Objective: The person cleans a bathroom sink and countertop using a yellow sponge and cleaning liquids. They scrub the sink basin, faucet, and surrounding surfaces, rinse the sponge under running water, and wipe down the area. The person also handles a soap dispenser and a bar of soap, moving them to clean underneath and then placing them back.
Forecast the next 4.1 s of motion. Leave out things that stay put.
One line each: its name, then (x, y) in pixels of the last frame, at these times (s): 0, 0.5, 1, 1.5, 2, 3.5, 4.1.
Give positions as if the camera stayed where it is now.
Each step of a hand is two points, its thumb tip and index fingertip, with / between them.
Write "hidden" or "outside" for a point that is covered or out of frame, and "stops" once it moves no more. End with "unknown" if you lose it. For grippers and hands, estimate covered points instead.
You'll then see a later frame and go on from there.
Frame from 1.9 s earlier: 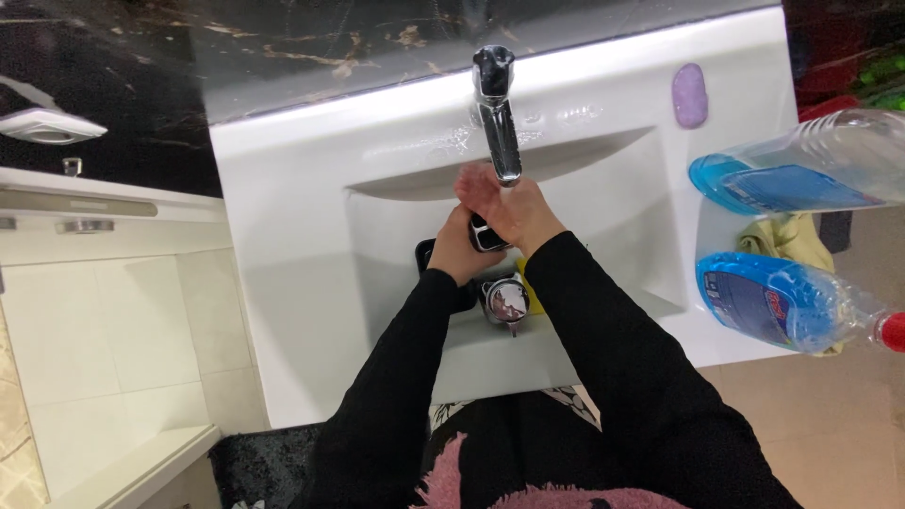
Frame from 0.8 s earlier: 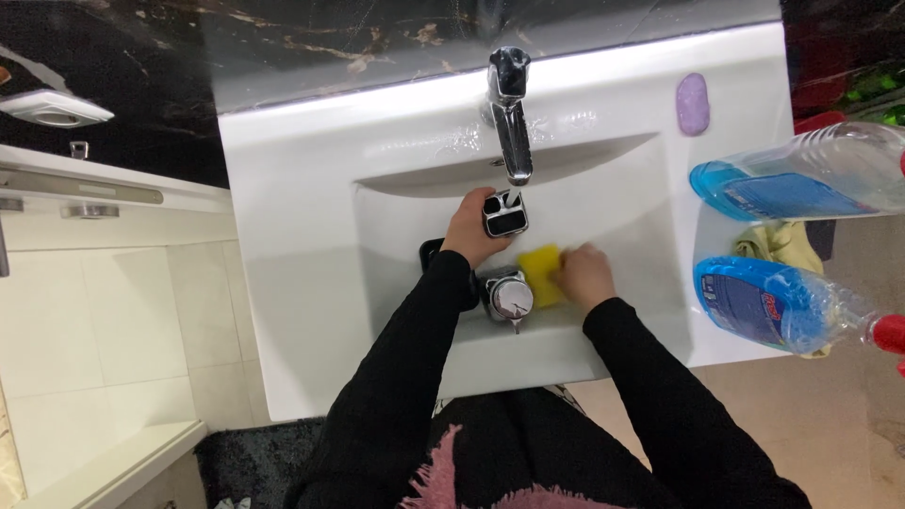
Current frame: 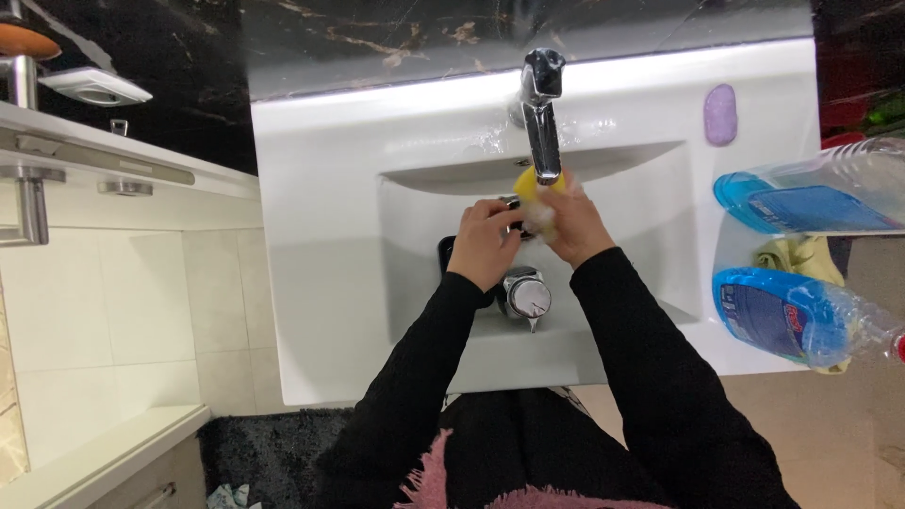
black and chrome toothbrush holder: (512, 213) (517, 219) (520, 221) (477, 228) (405, 221) (284, 107) (352, 110)
yellow and green sponge: (534, 185) (526, 183) (518, 180) (500, 202) (484, 222) hidden hidden
left hand: (513, 235)/(521, 215) (499, 241)/(495, 221) (525, 246)/(511, 199) (487, 259)/(455, 207) (417, 258)/(381, 202) (288, 148)/(258, 73) (344, 144)/(342, 71)
right hand: (531, 192)/(541, 169) (519, 170)/(519, 163) (503, 170)/(512, 157) (516, 162)/(519, 171) (486, 241)/(488, 204) (325, 141)/(326, 131) (321, 166)/(324, 131)

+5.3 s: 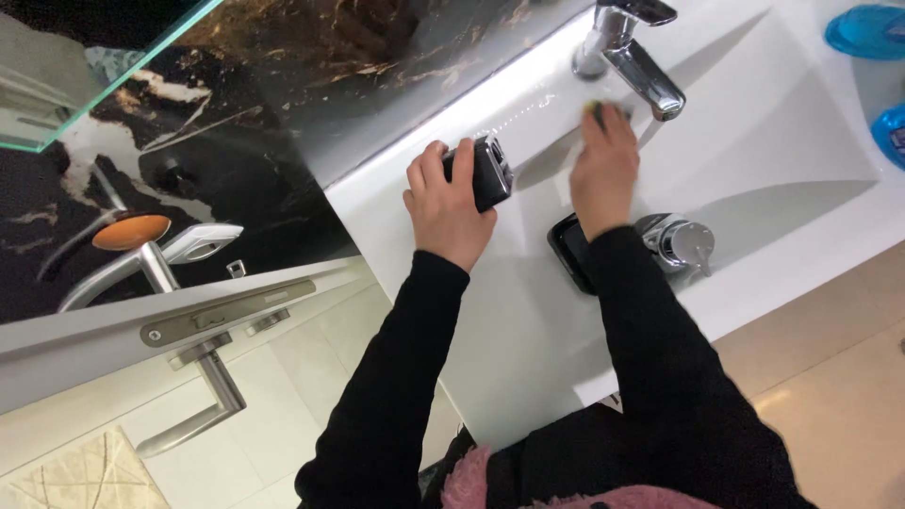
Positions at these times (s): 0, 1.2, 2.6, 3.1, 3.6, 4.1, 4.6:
black and chrome toothbrush holder: (484, 173) (618, 178) stops
yellow and green sponge: (601, 112) (623, 143) hidden outside outside outside outside
left hand: (484, 218)/(467, 148) (595, 207)/(569, 159) (509, 177)/(483, 125) stops
right hand: (589, 142)/(586, 114) (632, 109)/(626, 107) outside outside outside outside outside

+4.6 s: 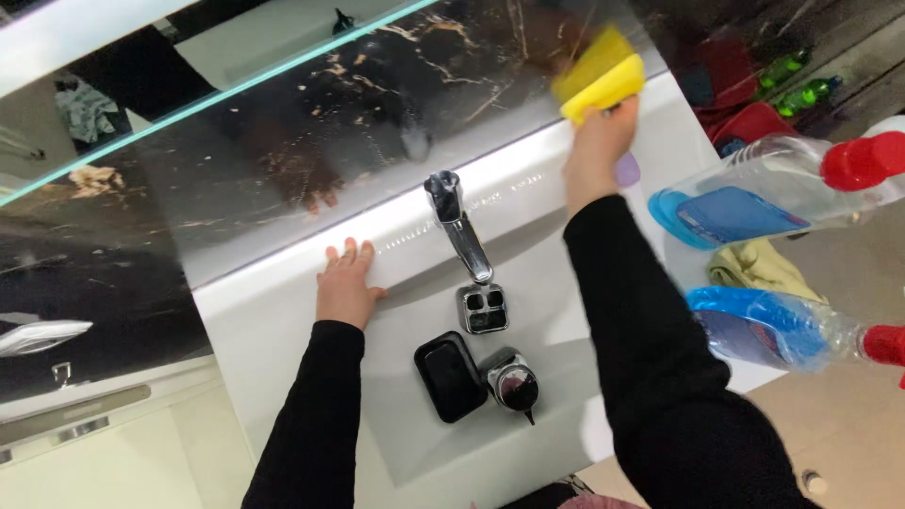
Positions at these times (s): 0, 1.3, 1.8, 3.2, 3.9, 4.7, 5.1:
yellow and green sponge: (602, 85) outside outside (97, 276) (469, 125) (556, 108) (398, 174)
left hand: (385, 289)/(367, 239) (251, 373)/(234, 343) (268, 365)/(243, 341) (278, 367)/(253, 338) (270, 374)/(244, 343) (272, 367)/(247, 337) (287, 361)/(260, 332)
right hand: (586, 118)/(619, 79) (496, 12)/outside outside (138, 301)/(72, 295) (493, 161)/(447, 155) (573, 113)/(568, 98) (424, 142)/(429, 133)

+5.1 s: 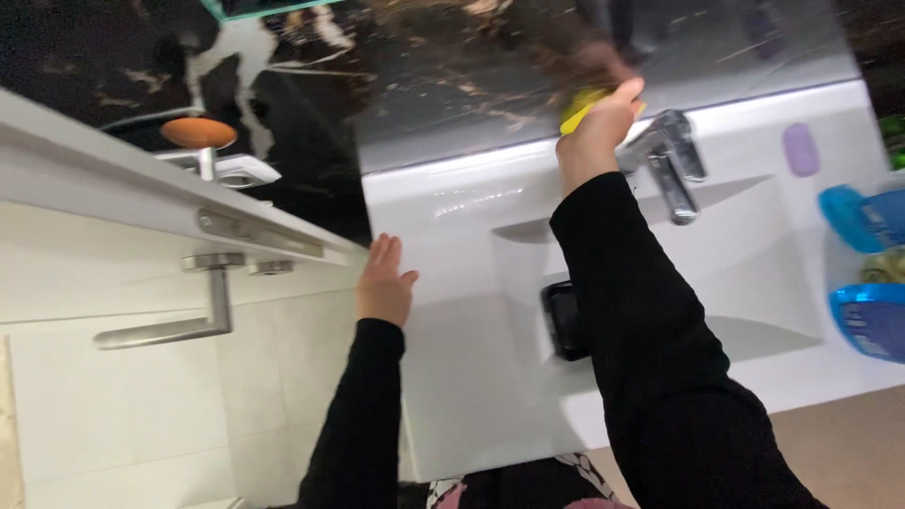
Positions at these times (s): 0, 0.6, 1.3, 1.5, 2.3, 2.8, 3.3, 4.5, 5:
yellow and green sponge: (591, 113) (380, 174) (508, 150) (393, 218) (444, 266) (581, 426) (794, 343) hidden (693, 328)
clear red-capped bottle of blue cleaner: (865, 218) (865, 218) (865, 218) (865, 218) (865, 218) (865, 218) (865, 218) (900, 202) (671, 321)
left hand: (413, 272)/(394, 238) (417, 278)/(399, 245) (414, 273)/(398, 238) (376, 273)/(369, 252) (403, 401)/(386, 384) (415, 431)/(397, 409) (440, 430)/(420, 405) outside (775, 362)/(708, 327)
right hand: (647, 82)/(632, 81) (367, 203)/(355, 197) (484, 185)/(506, 158) (396, 239)/(381, 210) (458, 285)/(441, 263) (595, 433)/(575, 445) (797, 363)/(808, 336) outside outside

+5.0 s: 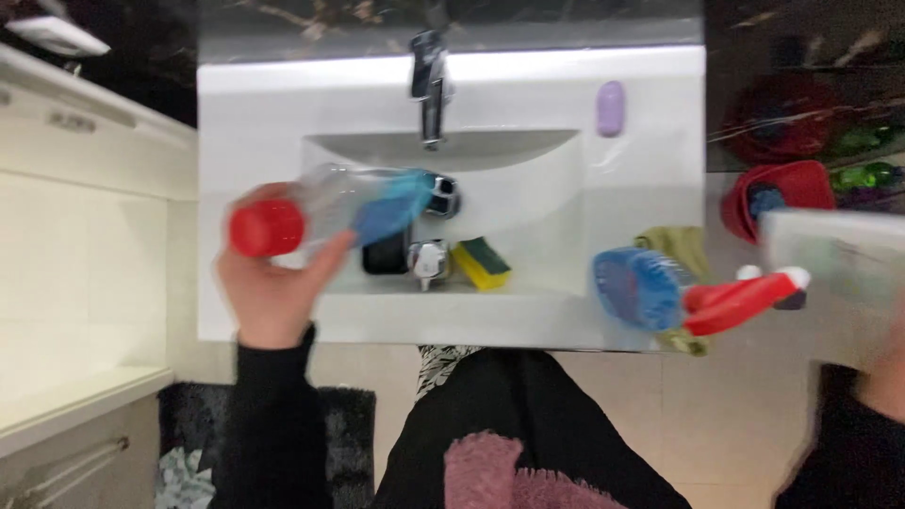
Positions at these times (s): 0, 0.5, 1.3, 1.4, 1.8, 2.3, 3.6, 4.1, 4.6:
yellow and green sponge: (481, 263) (481, 263) (481, 263) (481, 263) (481, 263) (481, 263) (609, 187) (587, 297) (675, 53)
purple bar of soap: (609, 107) (609, 107) (609, 107) (609, 107) (609, 107) (609, 107) (609, 107) (609, 107) (549, 178)
clear red-capped bottle of blue cleaner: (339, 209) (180, 231) stops
blue spray bottle with red trigger: (672, 293) (672, 293) (672, 293) (672, 293) (661, 282) (474, 328) (167, 323) stops
white bottle with red cap: (841, 262) (598, 230) (211, 179) (216, 191) stops
yellow-green cloth: (674, 262) (674, 262) (674, 262) (674, 262) (676, 303) (599, 290) (270, 289) stops
left hand: (350, 236)/(293, 193) (171, 236)/(88, 222) (157, 279)/(63, 274) (278, 282)/(243, 261) (631, 320)/(648, 235) (485, 336)/(467, 316) (289, 336)/(267, 329) (602, 136)/(590, 118) (569, 117)/(582, 89)

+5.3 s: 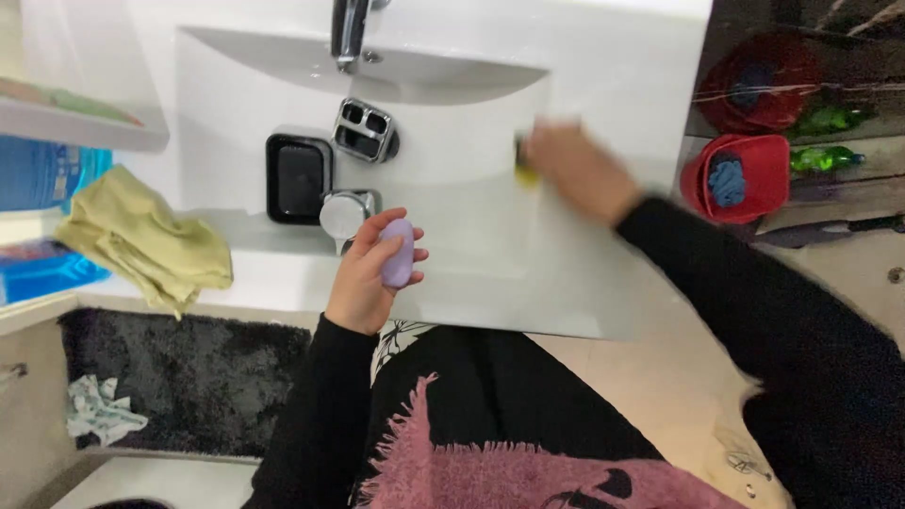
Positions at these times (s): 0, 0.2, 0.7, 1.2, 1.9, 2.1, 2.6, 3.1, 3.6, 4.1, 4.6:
black and chrome toothbrush holder: (366, 130) (366, 130) (366, 130) (366, 130) (366, 130) (366, 130) (366, 130) (366, 130) (366, 130) (363, 117) (339, 125)
yellow and green sponge: (527, 160) (514, 118) (583, 95) (604, 157) (384, 278) (305, 315) (421, 229) stops
purple bar of soap: (397, 252) (384, 269) (326, 312) (321, 310) (209, 336) (213, 335) (233, 292) (252, 262) (264, 220) (336, 175) hidden
left hand: (398, 240)/(400, 214) (385, 259)/(387, 230) (331, 291)/(338, 262) (325, 296)/(337, 264) (213, 312)/(224, 280) (212, 308)/(224, 278) (237, 269)/(246, 243) (248, 243)/(257, 216) (274, 203)/(274, 185) (324, 196)/(321, 167) (356, 172)/(336, 93)
right hand: (544, 167)/(527, 157) (507, 151)/(508, 147) (605, 120)/(582, 85) (626, 187)/(609, 158) (382, 312)/(393, 278) (330, 325)/(320, 299) (395, 179)/(409, 130) outside (350, 82)/(349, 79) (359, 153)/(379, 93) (328, 165)/(352, 95)

